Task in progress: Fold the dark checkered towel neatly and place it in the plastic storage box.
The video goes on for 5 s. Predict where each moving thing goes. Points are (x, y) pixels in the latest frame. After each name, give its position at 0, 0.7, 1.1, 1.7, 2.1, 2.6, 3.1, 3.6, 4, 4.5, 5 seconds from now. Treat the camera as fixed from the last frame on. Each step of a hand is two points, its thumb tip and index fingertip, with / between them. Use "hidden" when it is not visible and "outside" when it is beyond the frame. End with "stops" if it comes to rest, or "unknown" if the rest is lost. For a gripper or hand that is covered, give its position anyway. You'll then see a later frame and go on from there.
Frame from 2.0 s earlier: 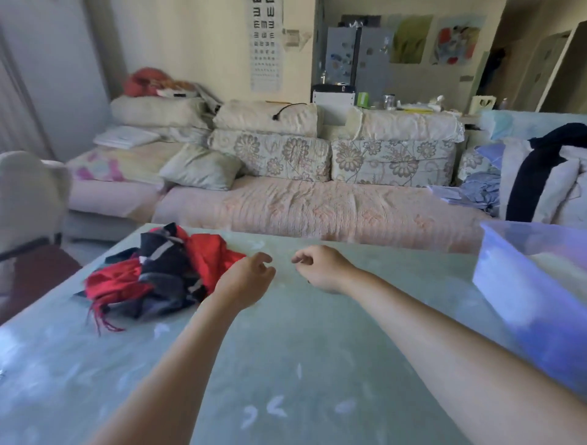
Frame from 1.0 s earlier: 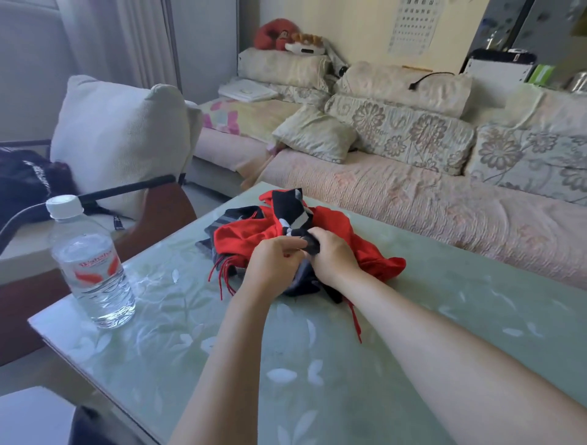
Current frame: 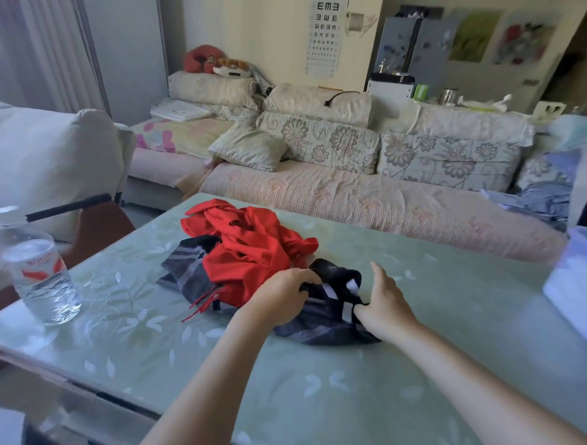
dark checkered towel: (323, 307) (291, 293) (326, 323) (368, 323) (375, 315) (375, 315) (375, 315) (376, 320) (369, 318) (369, 338) (380, 327)
red fringed scarf: (246, 248) (245, 236) (252, 238) (250, 245) (255, 245) (234, 231) (223, 230) (218, 232) stops
left hand: (302, 291)/(319, 278) (222, 261)/(229, 255) (289, 288)/(299, 266) (277, 293)/(276, 281) (274, 297)/(264, 255) (232, 247)/(241, 216) (250, 257)/(243, 221) (367, 356)/(368, 330) (321, 305)/(344, 314) (331, 305)/(348, 301) (324, 329)/(316, 289)
right hand: (355, 307)/(373, 266) (335, 288)/(320, 286) (322, 308)/(319, 275) (366, 326)/(369, 315) (304, 280)/(304, 252) (237, 251)/(242, 235) (283, 249)/(276, 232) (417, 341)/(406, 301) (448, 334)/(421, 309) (410, 336)/(394, 317) (464, 315)/(455, 290)

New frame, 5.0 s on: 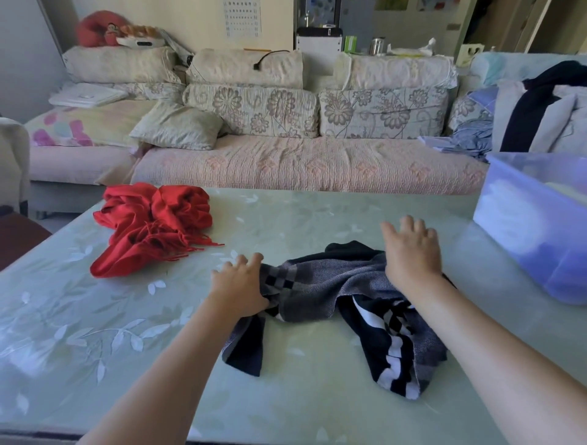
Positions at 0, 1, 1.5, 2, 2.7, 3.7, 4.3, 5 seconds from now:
dark checkered towel: (335, 284) (321, 299) (316, 295) (301, 291) (330, 275) (322, 283) (332, 286) (358, 305)
left hand: (271, 300)/(259, 261) (251, 274)/(264, 251) (240, 254)/(232, 224) (383, 285)/(389, 248) (327, 273)/(331, 241) (404, 288)/(404, 261) (424, 307)/(426, 276) (342, 287)/(346, 291)
right hand: (401, 255)/(391, 233) (358, 265)/(355, 258) (358, 261)/(349, 261) (411, 287)/(426, 290) (371, 318)/(368, 253) (433, 315)/(429, 263) (478, 276)/(459, 249) (390, 280)/(382, 292)

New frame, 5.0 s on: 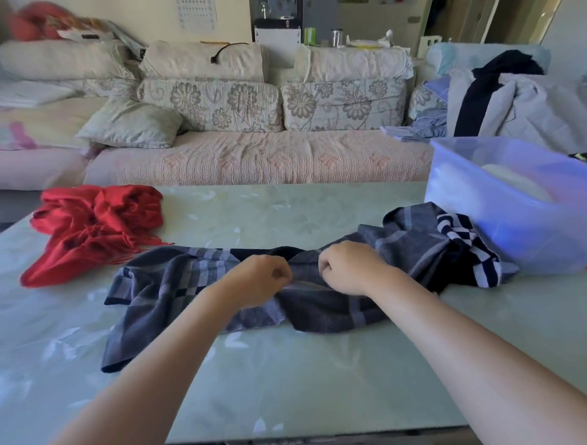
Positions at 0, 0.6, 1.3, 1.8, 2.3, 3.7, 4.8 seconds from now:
dark checkered towel: (307, 294) (301, 279) (280, 290) (286, 272) (271, 278) (250, 284) (275, 266)
left hand: (285, 277)/(289, 281) (119, 280)/(109, 288) (90, 241)/(97, 243) (115, 272)/(114, 254) (75, 300)/(100, 293) (189, 243)/(189, 218) (337, 292)/(322, 294)
right hand: (330, 266)/(324, 279) (190, 252)/(197, 252) (158, 258)/(178, 257) (198, 241)/(189, 231) (136, 298)/(142, 298) (274, 250)/(262, 231) (399, 272)/(393, 265)

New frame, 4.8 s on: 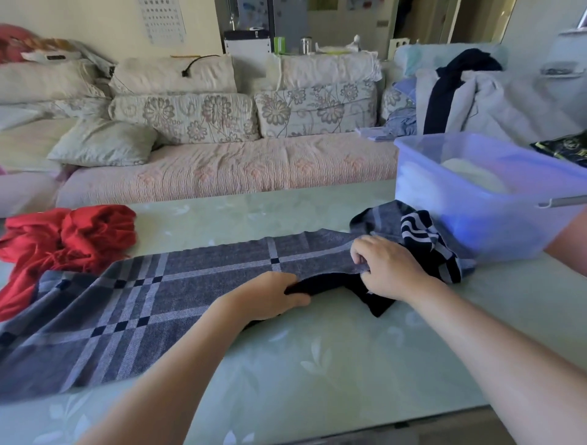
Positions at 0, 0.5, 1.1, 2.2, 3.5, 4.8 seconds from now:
dark checkered towel: (248, 275) (260, 287) (268, 284) (303, 272) (254, 288) (243, 289)
left hand: (308, 296)/(293, 300) (340, 276)/(341, 282) (383, 212)/(375, 203) (376, 197)/(375, 182) (336, 332)/(344, 294) (11, 341)/(23, 327)
right hand: (368, 271)/(362, 265) (440, 249)/(424, 242) (371, 274)/(360, 267) (409, 205)/(416, 179) (373, 290)/(367, 290) (88, 288)/(70, 296)

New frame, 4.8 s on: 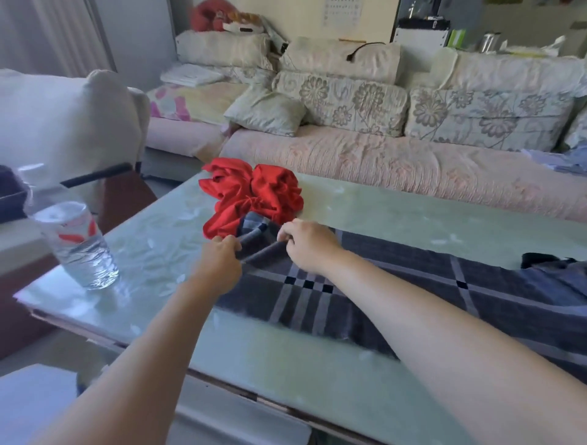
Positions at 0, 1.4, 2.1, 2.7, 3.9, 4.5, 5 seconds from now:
dark checkered towel: (431, 294) (492, 317) (497, 331) (486, 326) (477, 319) (518, 324) (532, 330)
left hand: (233, 261)/(238, 252) (419, 281)/(415, 278) (417, 280)/(418, 266) (420, 271)/(406, 249) (363, 234)/(367, 228) (406, 347)/(392, 323) (366, 340)/(375, 342)
right hand: (293, 240)/(277, 241) (474, 260)/(462, 258) (469, 284)/(466, 283) (493, 260)/(507, 247) (510, 272)/(506, 255) (536, 350)/(543, 359) (572, 388)/(561, 374)

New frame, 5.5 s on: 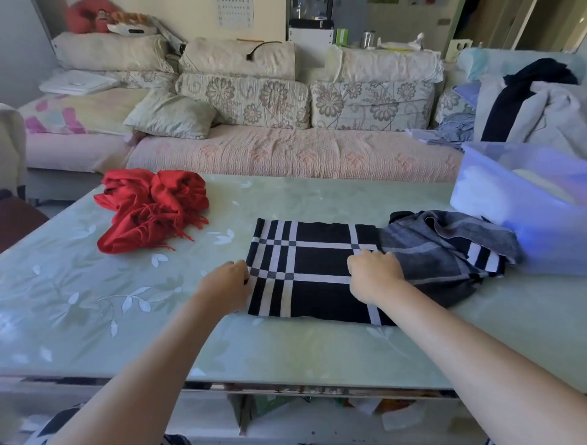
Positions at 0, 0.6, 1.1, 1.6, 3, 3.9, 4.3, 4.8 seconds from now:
dark checkered towel: (371, 266) (354, 263) (318, 252) (276, 243) (297, 244) (307, 251) (335, 256) (321, 247)
left hand: (247, 277)/(243, 278) (243, 266)/(236, 273) (189, 261)/(204, 250) (146, 254)/(147, 240) (353, 261)/(368, 259) (359, 225)/(353, 223) (382, 199)/(386, 196) (381, 229)/(383, 227)
right hand: (364, 274)/(354, 270) (268, 229)/(247, 229) (233, 207)/(227, 209) (173, 228)/(165, 202) (465, 240)/(448, 242) (395, 220)/(391, 214) (434, 204)/(431, 213) (423, 224)/(414, 225)

